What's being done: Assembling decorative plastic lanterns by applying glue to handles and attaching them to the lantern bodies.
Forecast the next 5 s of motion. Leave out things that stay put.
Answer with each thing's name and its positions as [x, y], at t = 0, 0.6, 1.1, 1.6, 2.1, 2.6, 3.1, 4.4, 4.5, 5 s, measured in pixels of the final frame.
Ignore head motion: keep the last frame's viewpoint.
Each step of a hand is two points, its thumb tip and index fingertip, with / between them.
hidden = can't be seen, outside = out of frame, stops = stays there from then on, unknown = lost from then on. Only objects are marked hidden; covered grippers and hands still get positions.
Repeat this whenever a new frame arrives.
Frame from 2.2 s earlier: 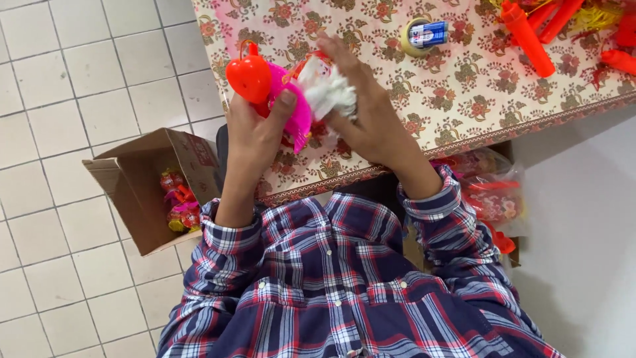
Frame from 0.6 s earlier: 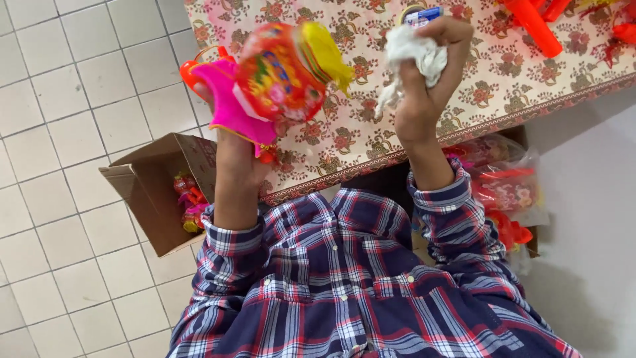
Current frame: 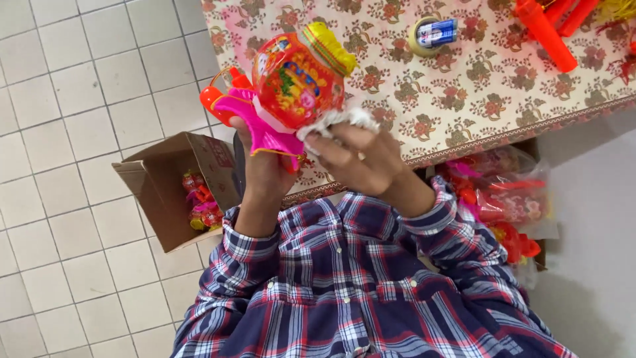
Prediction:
red toy lantern with pink roof: [290, 89] [288, 101] [320, 107] [331, 144] [337, 155] [343, 119] [400, 87] [359, 83] [354, 80] [348, 87]
crumpled white tissue: [338, 121] [376, 74] [364, 93] [344, 78] [336, 113] [388, 85] [447, 51] [398, 98] [386, 96] [388, 96]
left hand: [230, 119]/[275, 92] [221, 133]/[276, 134] [324, 131]/[339, 143] [337, 163]/[348, 171] [339, 159]/[343, 167] [351, 119]/[349, 72] [317, 39]/[336, 41] [333, 75]/[330, 73] [330, 78]/[327, 76] [324, 95]/[300, 51]
right hand: [321, 138]/[317, 139] [380, 84]/[386, 68] [357, 137]/[361, 117] [360, 96]/[353, 83] [364, 133]/[354, 109] [353, 155]/[397, 76] [432, 72]/[424, 43] [383, 105]/[398, 82] [384, 102]/[381, 88] [372, 95]/[390, 78]

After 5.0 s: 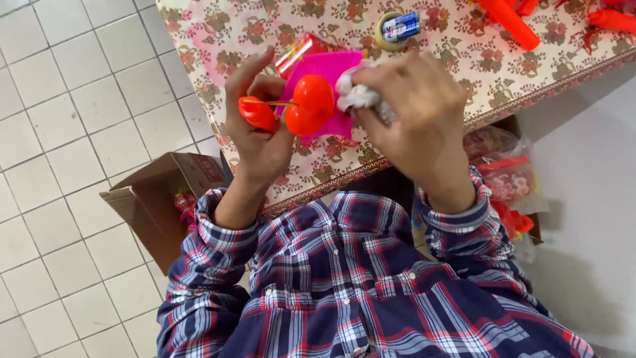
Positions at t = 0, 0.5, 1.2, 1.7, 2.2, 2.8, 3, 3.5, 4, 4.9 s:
red toy lantern with pink roof: [320, 89] [326, 86] [326, 100] [323, 61] [310, 53] [328, 58] [340, 64] [333, 66] [316, 57] [329, 70]
crumpled white tissue: [360, 93] [398, 58] [368, 83] [336, 96] [331, 99] [394, 65] [405, 50] [437, 35] [352, 93] [393, 89]
left hand: [298, 99]/[267, 60] [306, 93]/[251, 49] [306, 98]/[280, 66] [289, 79]/[281, 69] [288, 90]/[279, 87] [307, 104]/[257, 48] [307, 100]/[289, 51] [309, 91]/[272, 44] [294, 99]/[288, 103] [304, 107]/[298, 108]
right hand: [344, 94]/[359, 76] [379, 49]/[392, 44] [354, 78]/[362, 68] [314, 107]/[328, 88] [341, 93]/[328, 81] [372, 59]/[376, 51] [379, 51]/[386, 53] [403, 36]/[449, 15] [351, 88]/[345, 80] [377, 68]/[367, 67]

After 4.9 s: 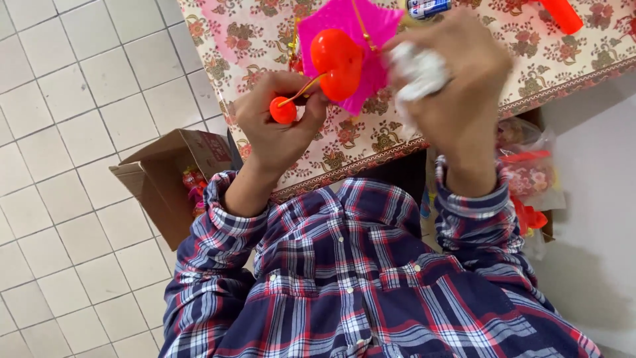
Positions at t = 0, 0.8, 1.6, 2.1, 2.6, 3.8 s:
red toy lantern with pink roof: [348, 50] [356, 39] [325, 53] [309, 89] [271, 95] [248, 150]
crumpled white tissue: [417, 74] [365, 103] [411, 41] [432, 74] stops
left hand: [318, 90]/[312, 90] [335, 97]/[332, 92] [269, 54]/[269, 37] [234, 68]/[232, 29] [224, 131]/[205, 84] [243, 157]/[236, 148]
right hand: [402, 49]/[391, 47] [386, 88]/[371, 78] [400, 34]/outside [343, 146]/[354, 45] [310, 111]/[314, 75] [259, 164]/[256, 149]

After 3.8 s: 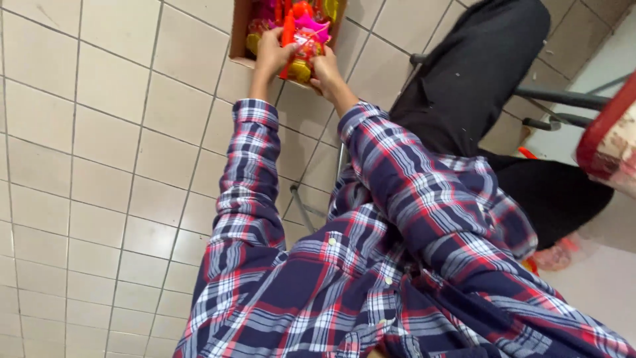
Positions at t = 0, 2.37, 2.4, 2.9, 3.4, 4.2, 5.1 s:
orange-red lantern handle tube: outside outside outside outside outside [522, 4] [519, 45]
left hand: [298, 46]/[293, 31] outside outside outside outside outside [495, 62]/[503, 22]
right hand: [313, 63]/[314, 43] outside outside outside outside outside [546, 40]/[531, 41]

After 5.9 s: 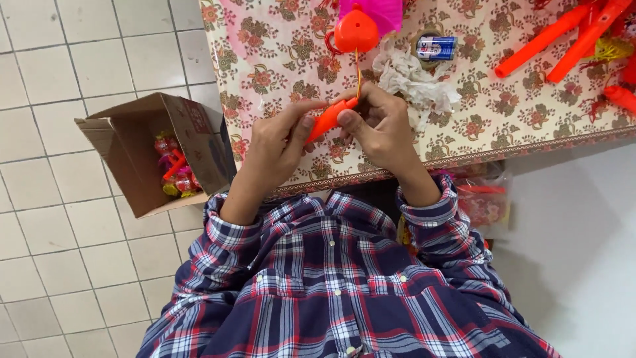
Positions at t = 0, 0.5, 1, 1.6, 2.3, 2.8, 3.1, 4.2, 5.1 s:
orange-red lantern handle tube: [326, 121] [328, 127] [322, 125] [324, 124] [327, 123] [321, 125] [307, 114] [322, 126] [322, 123]
blue and white battery: [436, 53] [436, 53] [436, 53] [436, 53] [436, 53] [436, 53] [436, 53] [447, 50] [328, 143]
left hand: [307, 119]/[323, 106] [325, 134]/[329, 106] [332, 137]/[322, 115] [331, 136]/[325, 110] [321, 128]/[331, 107] [317, 126]/[329, 110] [306, 128]/[307, 106] [320, 134]/[307, 140] [320, 137]/[305, 138]
right hand: [338, 113]/[337, 107] [348, 105]/[347, 108] [343, 107]/[340, 105] [344, 106]/[341, 106] [348, 102]/[339, 98] [358, 93]/[344, 91] [336, 107]/[343, 90] [458, 36]/[467, 29] [347, 152]/[337, 145]

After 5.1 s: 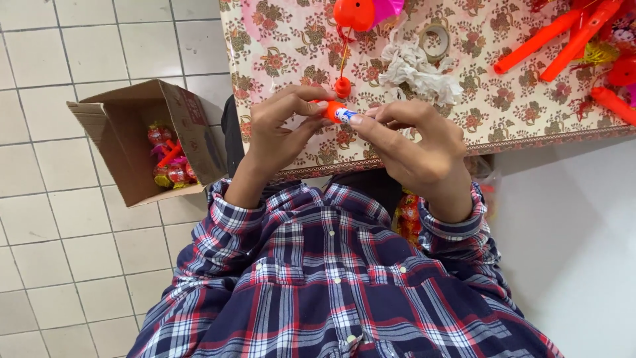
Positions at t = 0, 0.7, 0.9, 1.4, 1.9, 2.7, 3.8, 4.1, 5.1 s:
orange-red lantern handle tube: [329, 109] [331, 112] [329, 110] [320, 103] [312, 100] [320, 94] [324, 96] stops
blue and white battery: hidden [368, 113] [349, 117] [336, 103] [331, 85] hidden hidden hidden hidden
left hand: [333, 116]/[319, 117] [330, 117]/[318, 116] [330, 117]/[318, 115] [327, 110]/[320, 99] [323, 104]/[320, 77] [321, 101]/[321, 86] [332, 110]/[327, 85] [337, 110]/[326, 98] [340, 116]/[334, 100]
right hand: [363, 127]/[356, 118] [370, 125]/[391, 108] [348, 133]/[366, 122] [346, 111]/[338, 118] [339, 89]/[345, 77] [340, 81]/[332, 63] [341, 79]/[335, 66] [343, 79]/[338, 69] [340, 85]/[347, 76]

